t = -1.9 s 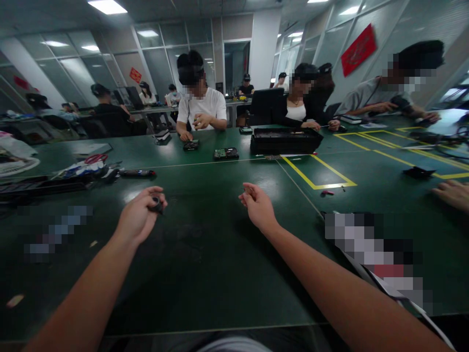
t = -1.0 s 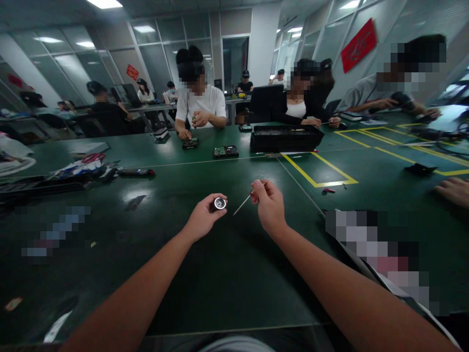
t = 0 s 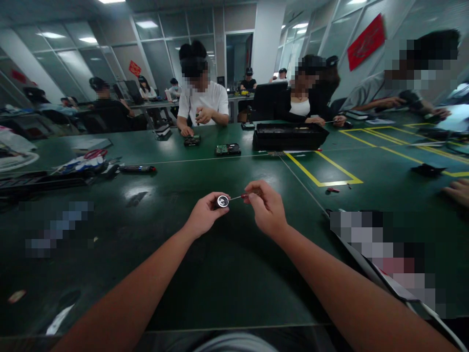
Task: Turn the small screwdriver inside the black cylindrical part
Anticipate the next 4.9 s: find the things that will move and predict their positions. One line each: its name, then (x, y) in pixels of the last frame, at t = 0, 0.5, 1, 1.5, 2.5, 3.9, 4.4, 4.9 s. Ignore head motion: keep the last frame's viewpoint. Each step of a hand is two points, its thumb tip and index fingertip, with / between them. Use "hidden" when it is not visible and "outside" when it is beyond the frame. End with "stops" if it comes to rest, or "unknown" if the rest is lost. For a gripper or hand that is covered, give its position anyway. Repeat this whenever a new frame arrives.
left hand: (230, 211)/(229, 197) (232, 213)/(232, 198) (232, 214)/(233, 199) (229, 209)/(230, 195) (225, 206)/(226, 192) stops
right hand: (249, 192)/(244, 193) (250, 186)/(245, 179) (251, 182)/(248, 186) (251, 183)/(248, 186) (247, 184)/(247, 185) (239, 192)/(238, 193) (240, 192)/(236, 193) (242, 191)/(239, 191)

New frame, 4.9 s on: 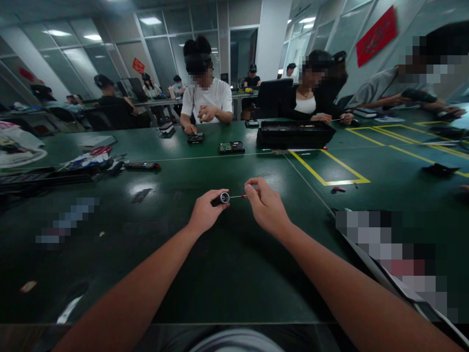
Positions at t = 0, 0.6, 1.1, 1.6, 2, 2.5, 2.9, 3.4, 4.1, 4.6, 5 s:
small red-handled screwdriver: (244, 196) (253, 190) (250, 190) (245, 193) (246, 194) (246, 195) (251, 190) (251, 189) (247, 192) stops
right hand: (246, 188)/(243, 188) (258, 178)/(255, 187) (254, 180)/(252, 185) (243, 191)/(243, 190) (250, 185)/(244, 188) (250, 186)/(248, 187) (258, 176)/(255, 186) (258, 178)/(254, 184) (247, 184)/(250, 191) (248, 184)/(247, 191) (250, 186)/(246, 188)

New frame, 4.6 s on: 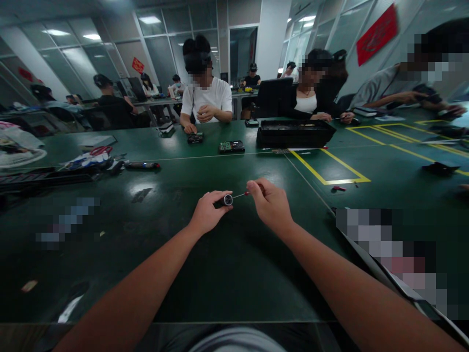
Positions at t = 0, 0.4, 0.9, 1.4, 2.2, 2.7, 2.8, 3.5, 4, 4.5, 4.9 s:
right hand: (248, 183)/(247, 190) (250, 185)/(246, 187) (259, 176)/(257, 185) (259, 177)/(255, 183) (253, 184)/(249, 182) (265, 174)/(260, 181) (261, 175)/(257, 181) (253, 182)/(249, 187) (250, 185)/(245, 182) (253, 179)/(253, 184) (264, 175)/(260, 183)

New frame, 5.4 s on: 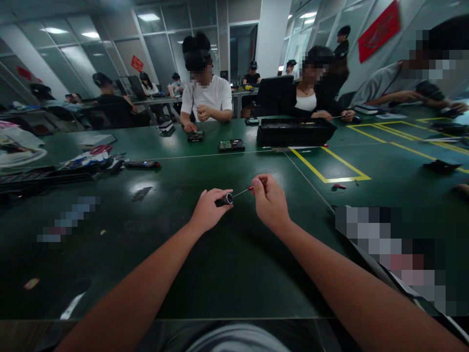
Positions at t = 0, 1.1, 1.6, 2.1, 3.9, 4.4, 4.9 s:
black cylindrical part with silver rim: (226, 199) (211, 187) (229, 204) (213, 196) hidden hidden (57, 237)
small red-handled screwdriver: (250, 188) (251, 188) (251, 188) (249, 191) (244, 196) stops
left hand: (230, 205)/(233, 191) (218, 188)/(216, 178) (233, 206)/(235, 198) (221, 196)/(223, 196) unknown
right hand: (254, 180)/(252, 184) (256, 179)/(253, 184) (255, 179)/(253, 185) (252, 180)/(250, 187) (246, 185)/(244, 191) stops

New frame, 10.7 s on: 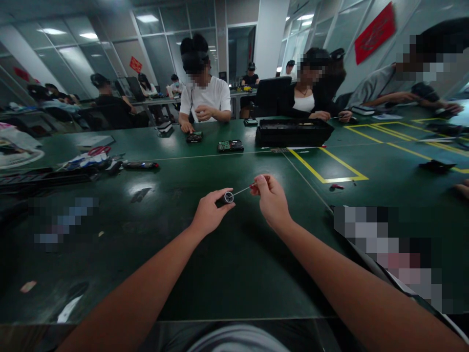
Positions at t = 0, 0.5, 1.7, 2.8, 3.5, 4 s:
right hand: (258, 175)/(253, 181) (253, 176)/(253, 187) (250, 182)/(244, 184) (248, 185)/(246, 180) (257, 176)/(253, 182) (249, 182)/(247, 185)

